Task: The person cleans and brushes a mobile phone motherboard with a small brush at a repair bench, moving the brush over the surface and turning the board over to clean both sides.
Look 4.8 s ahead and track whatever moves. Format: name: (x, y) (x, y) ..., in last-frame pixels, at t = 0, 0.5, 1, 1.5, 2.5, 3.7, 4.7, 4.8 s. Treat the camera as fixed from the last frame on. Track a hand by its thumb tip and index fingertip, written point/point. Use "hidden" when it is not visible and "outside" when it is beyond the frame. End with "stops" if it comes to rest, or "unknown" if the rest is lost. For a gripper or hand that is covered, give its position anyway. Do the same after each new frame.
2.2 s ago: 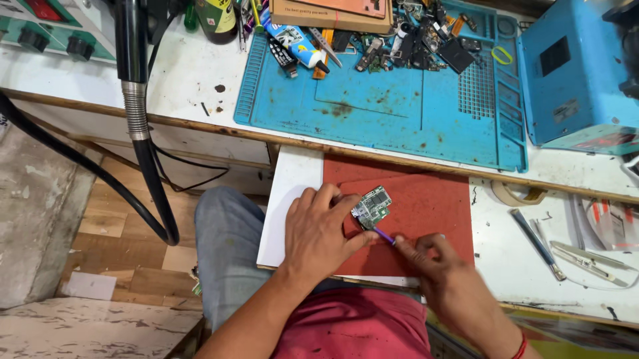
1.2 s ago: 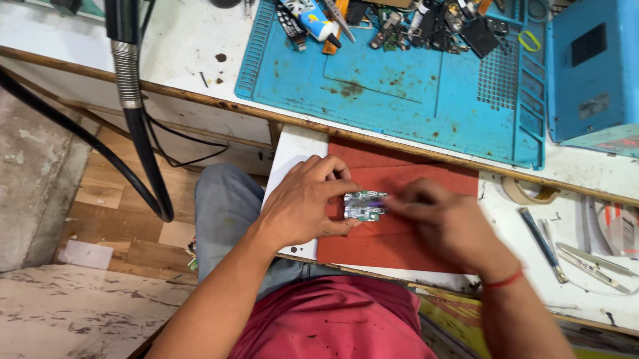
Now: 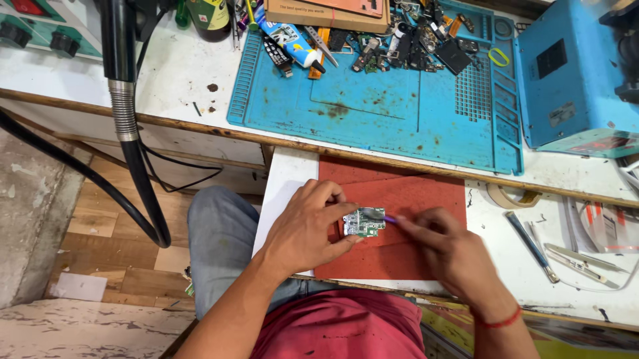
purple toothbrush: (390, 219) (395, 212) (377, 220) (379, 229) (366, 232) (391, 222) (388, 228) (397, 221)
right hand: (420, 243)/(397, 223) (433, 223)/(399, 209) (408, 240)/(377, 221) (405, 264)/(382, 231) (401, 256)/(378, 227) (418, 257)/(398, 225) (419, 262)/(400, 227) (422, 267)/(405, 226)

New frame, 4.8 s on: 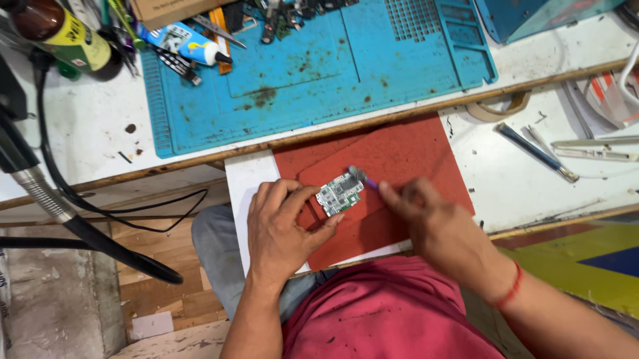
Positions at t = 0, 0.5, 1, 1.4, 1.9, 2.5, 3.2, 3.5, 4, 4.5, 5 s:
small green phone motherboard: (339, 193) (339, 192) (339, 194) (340, 187) (340, 188) (343, 190) (339, 192) (334, 192) (329, 192) (325, 187) (324, 187)
purple toothbrush: (374, 184) (370, 180) (368, 185) (360, 204) (364, 196) (365, 183) (370, 177) (356, 190) (338, 214) (340, 213) (355, 202)
left hand: (339, 220)/(317, 192) (340, 218)/(317, 192) (340, 219)/(316, 190) (347, 209)/(313, 190) (343, 217)/(315, 195) (346, 222)/(323, 194) (339, 221)/(316, 197) (338, 220)/(310, 198) (334, 221)/(306, 197) stops
right hand: (417, 224)/(383, 188) (412, 222)/(381, 186) (406, 220)/(369, 194) (403, 227)/(370, 199) (406, 227)/(372, 194) (406, 218)/(372, 181) (408, 217)/(375, 183) (398, 218)/(364, 191) (395, 221)/(351, 197) (392, 226)/(348, 204) (399, 229)/(359, 194)

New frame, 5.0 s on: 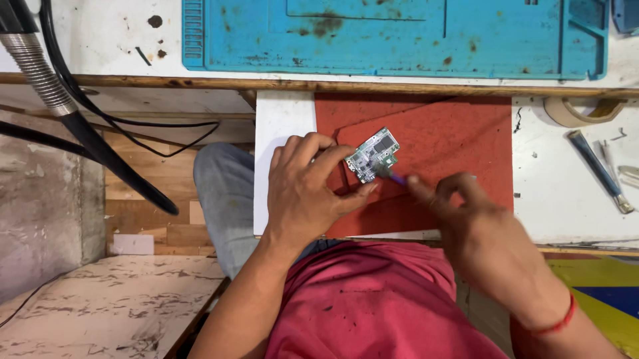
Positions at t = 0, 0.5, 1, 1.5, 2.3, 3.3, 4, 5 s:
small green phone motherboard: (372, 155) (370, 159) (370, 163) (370, 166) (364, 168) (359, 177) (361, 172) (372, 147)
purple toothbrush: (400, 179) (381, 179) (382, 184) (389, 181) (391, 164) (416, 157) (409, 150) (379, 165)
left hand: (368, 194)/(349, 157) (368, 195)/(345, 146) (367, 197)/(346, 157) (368, 197)/(348, 162) (368, 196)/(340, 153) (356, 202)/(341, 167) (354, 196)/(334, 153) (378, 175)/(346, 154)
right hand: (441, 220)/(408, 172) (427, 213)/(392, 178) (424, 211)/(395, 185) (428, 214)/(395, 186) (421, 194)/(394, 170) (445, 175)/(422, 155) (456, 159)/(400, 137) (434, 195)/(396, 160)

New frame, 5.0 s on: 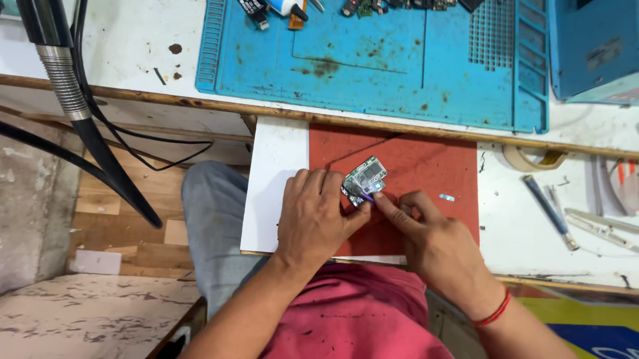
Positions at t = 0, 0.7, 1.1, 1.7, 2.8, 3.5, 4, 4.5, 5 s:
purple toothbrush: (368, 197) (378, 205) (375, 212) (390, 182) (396, 189) (388, 193) (387, 198) (368, 203) (374, 213)
left hand: (367, 206)/(341, 185) (362, 215)/(340, 187) (362, 217)/(341, 179) (367, 214)/(350, 177) (366, 217)/(350, 182) (364, 215)/(348, 183) (361, 216)/(347, 184) (363, 212)/(348, 180) (359, 218)/(347, 182)
right hand: (416, 228)/(384, 194) (419, 244)/(386, 202) (410, 245)/(376, 206) (416, 225)/(388, 187) (422, 224)/(405, 192) (416, 233)/(393, 196) (417, 241)/(391, 197) (405, 235)/(379, 198) (416, 243)/(386, 208)

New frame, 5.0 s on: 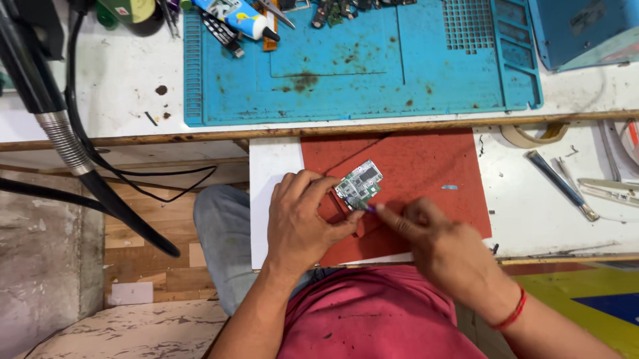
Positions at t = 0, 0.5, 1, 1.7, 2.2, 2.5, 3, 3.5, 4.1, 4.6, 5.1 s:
small green phone motherboard: (358, 184) (358, 181) (358, 180) (358, 181) (356, 183) (357, 184) (357, 185) (354, 182) (356, 181) (338, 173) (338, 173)
purple toothbrush: (371, 208) (366, 197) (373, 188) (370, 188) (377, 181) (386, 177) (375, 197) (372, 184) (367, 185) (324, 211) (326, 204)
left hand: (357, 216)/(338, 183) (352, 213)/(336, 183) (355, 211)/(338, 182) (354, 212)/(335, 183) (356, 213)/(337, 186) (357, 213)/(338, 187) (357, 213)/(338, 187) (355, 211)/(336, 187) (350, 208)/(331, 176) (337, 220)/(344, 214) (313, 222)/(320, 207)
right hand: (419, 231)/(383, 201) (412, 224)/(374, 195) (417, 221)/(379, 190) (410, 215)/(376, 188) (412, 218)/(378, 188) (426, 213)/(393, 179) (422, 226)/(382, 189) (415, 211)/(381, 181) (396, 208)/(377, 179) (351, 238)/(346, 222) (367, 192)/(355, 137)

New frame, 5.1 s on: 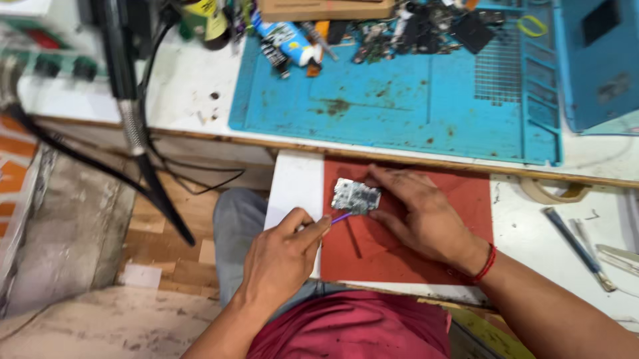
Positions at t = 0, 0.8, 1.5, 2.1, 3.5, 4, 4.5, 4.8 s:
small green phone motherboard: (356, 195) (363, 215) (362, 218) (366, 216) (367, 198) (364, 206) stops
purple toothbrush: (335, 219) (349, 235) (351, 233) (343, 233) (327, 226) (343, 218) (346, 228) (344, 232)
left hand: (321, 233)/(330, 221) (323, 241)/(338, 225) (320, 240)/(340, 225) (313, 239)/(329, 223) (311, 244)/(319, 223) (323, 233)/(334, 220) (321, 246)/(340, 220) (316, 248)/(334, 218)
right hand: (376, 216)/(374, 163) (389, 222)/(379, 196) (392, 221)/(378, 198) (382, 236)/(370, 194) (366, 219)/(387, 195) (375, 239)/(362, 182) (384, 232)/(367, 176) (383, 228)/(366, 174)

